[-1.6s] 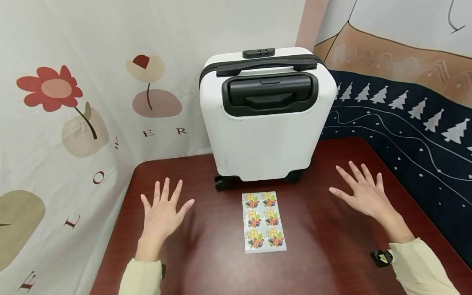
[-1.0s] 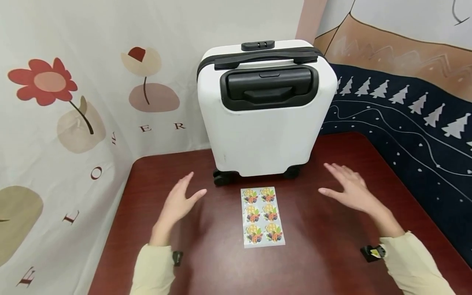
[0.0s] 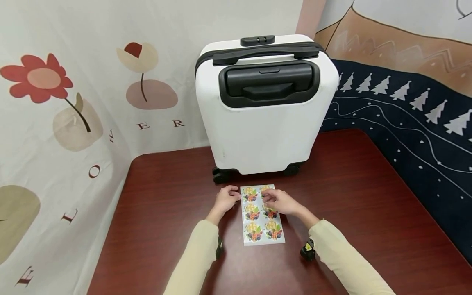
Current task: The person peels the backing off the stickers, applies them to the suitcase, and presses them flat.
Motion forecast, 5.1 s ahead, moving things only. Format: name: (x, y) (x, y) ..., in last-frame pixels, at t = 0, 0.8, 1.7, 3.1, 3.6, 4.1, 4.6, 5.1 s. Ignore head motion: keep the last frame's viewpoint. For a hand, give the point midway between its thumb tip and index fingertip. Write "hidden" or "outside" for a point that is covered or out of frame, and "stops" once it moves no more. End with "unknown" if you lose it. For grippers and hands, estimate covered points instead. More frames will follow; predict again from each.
white sticker backing sheet: (262, 214) (263, 217) (269, 218) stops
left hand: (233, 193) (238, 193) (243, 191) (244, 191) (246, 191) (247, 192) stops

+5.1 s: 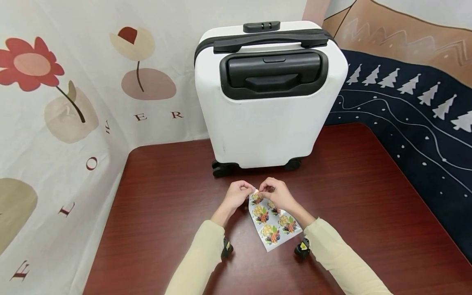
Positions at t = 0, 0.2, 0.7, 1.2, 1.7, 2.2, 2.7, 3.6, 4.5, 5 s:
white sticker backing sheet: (271, 214) (270, 214) (272, 214) (273, 214) (269, 211) (270, 210) (265, 219) (260, 219) stops
colorful fruit sticker: (257, 197) (256, 198) (258, 198) (258, 197) (256, 195) (259, 195) (260, 198) (263, 179) (259, 167) (257, 161)
left hand: (248, 190) (248, 191) (249, 191) (247, 190) (248, 191) (249, 192) (243, 193) (249, 176) (243, 166) (240, 160)
right hand: (253, 193) (253, 194) (253, 194) (252, 191) (252, 194) (255, 195) (259, 194) (265, 181) (264, 169) (259, 162)

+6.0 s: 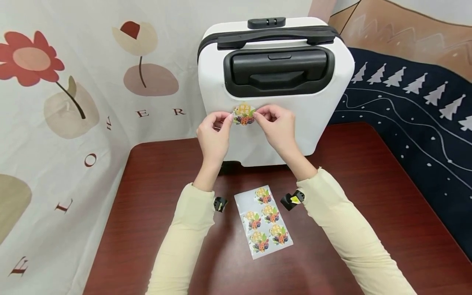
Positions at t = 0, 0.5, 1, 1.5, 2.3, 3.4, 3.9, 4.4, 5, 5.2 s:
left hand: (223, 115) (224, 114) (223, 114) (221, 116) (230, 118) (222, 124) (221, 125) unknown
right hand: (248, 113) (247, 111) (249, 112) (253, 113) (246, 128) (231, 116) (237, 116) (243, 129) (259, 166) (258, 183)

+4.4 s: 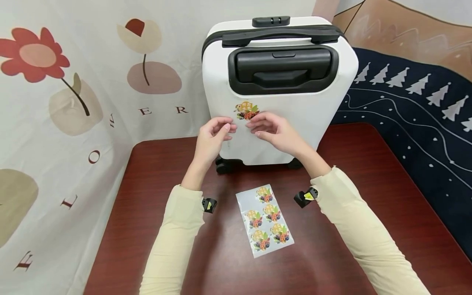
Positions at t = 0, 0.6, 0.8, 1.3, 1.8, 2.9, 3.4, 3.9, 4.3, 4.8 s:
white sticker backing sheet: (264, 218) (264, 218) (264, 218) (264, 218) (263, 218) (263, 217) (259, 210) stops
colorful fruit sticker: (265, 194) (265, 194) (265, 194) (265, 194) (263, 194) (263, 194) (261, 187) stops
right hand: (246, 127) (262, 164) (260, 181) (259, 198) (259, 200) (255, 194) (255, 184) stops

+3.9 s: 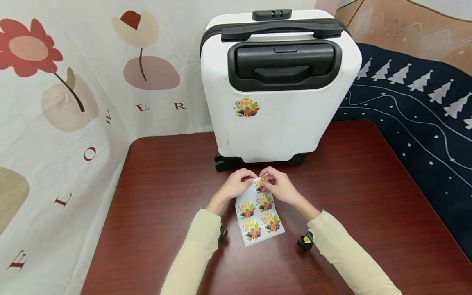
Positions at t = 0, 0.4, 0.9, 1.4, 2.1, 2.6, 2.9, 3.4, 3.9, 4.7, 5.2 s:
colorful fruit sticker: (260, 184) (261, 185) (260, 185) (261, 185) (266, 190) (271, 191) (270, 186) (269, 180) (267, 181) (264, 166) (266, 163)
left hand: (249, 180) (250, 181) (249, 180) (251, 180) (253, 184) (241, 182) (239, 183) (255, 182) (258, 181) (250, 164) (250, 162)
right hand: (254, 181) (253, 182) (252, 182) (252, 184) (257, 187) (263, 188) (270, 185) (267, 182) (265, 180) (270, 171) (269, 168)

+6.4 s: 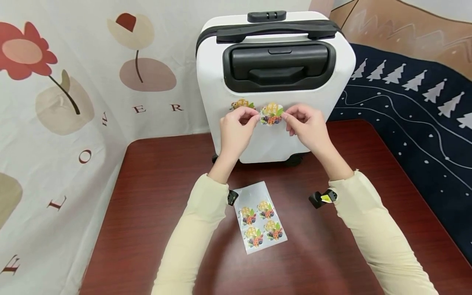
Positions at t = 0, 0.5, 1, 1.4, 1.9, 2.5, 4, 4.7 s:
right hand: (278, 117) (278, 110) (277, 108) (278, 108) (273, 110) (268, 112) (267, 111) (261, 116)

